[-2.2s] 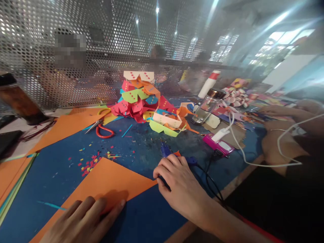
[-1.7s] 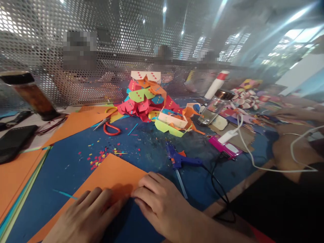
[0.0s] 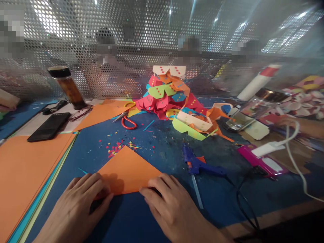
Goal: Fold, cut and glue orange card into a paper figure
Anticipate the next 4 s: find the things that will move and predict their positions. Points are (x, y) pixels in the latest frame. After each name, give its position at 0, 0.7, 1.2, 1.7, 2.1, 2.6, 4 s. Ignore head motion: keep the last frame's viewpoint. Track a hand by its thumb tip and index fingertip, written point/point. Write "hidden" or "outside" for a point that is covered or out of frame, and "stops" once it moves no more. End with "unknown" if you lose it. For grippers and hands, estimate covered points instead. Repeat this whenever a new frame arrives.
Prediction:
left hand: (112, 193)/(106, 194) (100, 199)/(97, 194) (99, 196)/(92, 193) (90, 196)/(80, 198) (82, 195)/(76, 197) (79, 194)/(70, 199) (98, 210)/(115, 198)

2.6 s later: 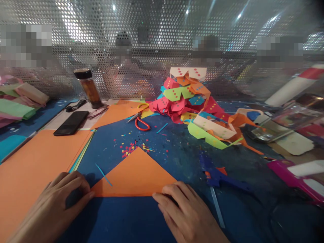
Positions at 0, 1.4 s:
left hand: (94, 191)/(86, 194) (112, 210)/(128, 201)

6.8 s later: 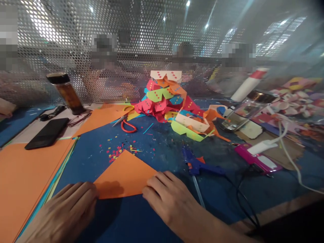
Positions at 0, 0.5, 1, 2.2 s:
right hand: (150, 193)/(147, 197) (148, 193)/(148, 198) (145, 189)/(149, 193) (151, 185)/(156, 190)

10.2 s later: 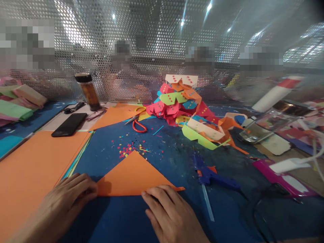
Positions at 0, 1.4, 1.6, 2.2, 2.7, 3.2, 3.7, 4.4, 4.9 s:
left hand: (97, 190)/(92, 197) (108, 193)/(103, 196) (110, 191)/(103, 193) (100, 188)/(97, 189) (92, 187)/(93, 190) (79, 200)/(99, 190) (114, 229)/(132, 210) (121, 237)/(134, 206) (109, 232)/(120, 204)

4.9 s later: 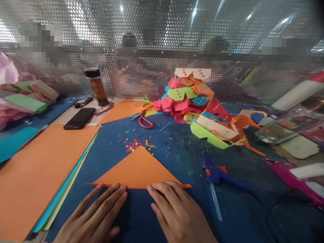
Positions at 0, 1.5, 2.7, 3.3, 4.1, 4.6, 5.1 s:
orange triangular folded card: (140, 171) (140, 172) (141, 168) (143, 141) (143, 161) (143, 163) (140, 166)
left hand: (117, 220)/(127, 196) (122, 209)/(132, 193) (123, 177)/(129, 181) (126, 155)/(136, 155) (127, 171)/(129, 175) (125, 173)/(126, 178) unknown
right hand: (156, 201)/(147, 189) (156, 201)/(147, 189) (161, 183)/(158, 187) (162, 154)/(160, 158) (158, 177)/(157, 180) (158, 180)/(158, 182) (157, 180)/(157, 184)

